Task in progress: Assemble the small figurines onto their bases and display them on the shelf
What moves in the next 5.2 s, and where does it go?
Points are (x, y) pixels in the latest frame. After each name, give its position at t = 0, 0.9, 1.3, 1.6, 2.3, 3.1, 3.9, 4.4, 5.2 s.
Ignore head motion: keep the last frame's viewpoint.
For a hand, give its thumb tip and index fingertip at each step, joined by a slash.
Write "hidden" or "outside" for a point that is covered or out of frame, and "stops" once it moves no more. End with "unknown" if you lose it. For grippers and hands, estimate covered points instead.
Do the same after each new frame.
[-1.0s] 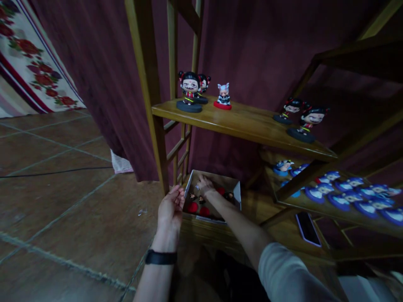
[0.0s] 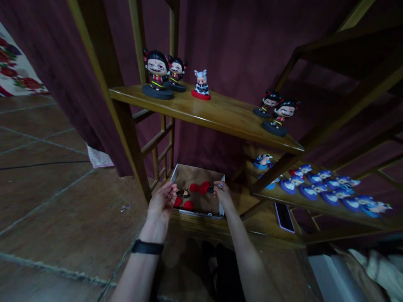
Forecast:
small white-haired figurine: (221, 185) (216, 189) (202, 189) (196, 195) (203, 192) (207, 184) (199, 187) (200, 188) (198, 191)
round red base: (203, 190) (203, 190) (203, 190) (191, 194) (198, 193) (195, 192) (189, 194) (192, 195) (192, 198)
left hand: (172, 188)/(172, 183) (169, 186)/(169, 181) (165, 186)/(164, 180) (165, 186)/(164, 181) (193, 193)/(192, 190) (190, 193)/(189, 188) (194, 191)/(192, 187) (194, 191)/(192, 190) (193, 193)/(192, 192)
right hand: (215, 187)/(215, 183) (213, 192)/(211, 188) (201, 193)/(197, 189) (200, 197)/(193, 192) (202, 196)/(195, 193) (206, 186)/(206, 182) (199, 190)/(198, 183) (199, 191)/(198, 184) (199, 193)/(195, 188)

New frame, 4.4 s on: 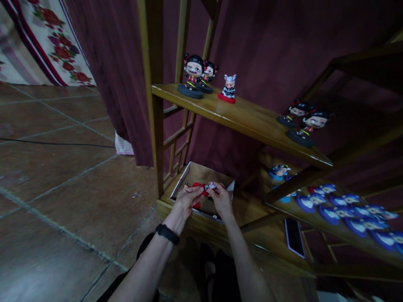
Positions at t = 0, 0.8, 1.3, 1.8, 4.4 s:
small white-haired figurine: (210, 187) (208, 190) (208, 188) (203, 189) (216, 199)
left hand: (204, 190)/(202, 188) (203, 191)/(201, 190) (204, 191)/(202, 189) (202, 190)/(201, 186) (209, 203)/(211, 197)
right hand: (209, 190)/(208, 183) (208, 193)/(205, 187) (208, 192)/(208, 182) (210, 191)/(208, 185) (211, 198)/(210, 190)

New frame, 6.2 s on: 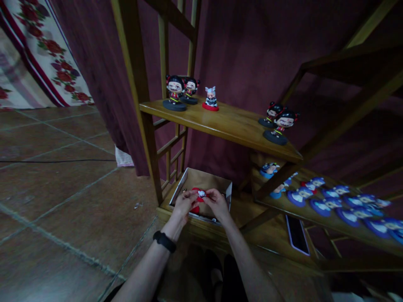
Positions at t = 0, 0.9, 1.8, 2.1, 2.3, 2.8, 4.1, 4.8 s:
right hand: (204, 199)/(205, 195) (205, 195)/(204, 193) (205, 195)/(204, 192) (205, 196)/(204, 194) (204, 197)/(204, 194) (209, 192)/(207, 190) (203, 199)/(203, 193) (203, 199)/(203, 195)

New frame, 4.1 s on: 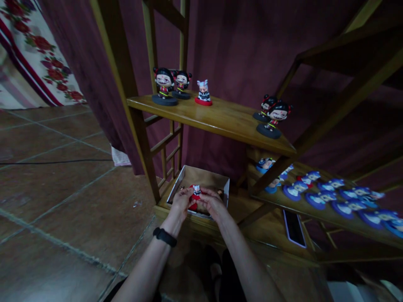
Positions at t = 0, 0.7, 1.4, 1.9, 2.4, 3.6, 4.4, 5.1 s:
small white-haired figurine: (196, 190) (201, 193) (215, 206) (220, 223) (220, 224) (211, 220) (198, 236) (200, 250)
round red base: (196, 197) (198, 194) (208, 211) hidden hidden (206, 227) (196, 247) (198, 261)
left hand: (195, 190)/(195, 190) (201, 195)/(199, 190) (209, 218)/(212, 203) (209, 229)/(215, 219) (209, 230)/(216, 220) (210, 228)/(208, 219) (198, 239)/(194, 234) (198, 253)/(199, 247)
right hand: (200, 196)/(200, 190) (200, 196)/(200, 192) (212, 211)/(212, 207) (214, 227)/(216, 220) (214, 227)/(214, 218) (211, 228)/(212, 224) (202, 247)/(200, 239) (206, 267)/(205, 253)

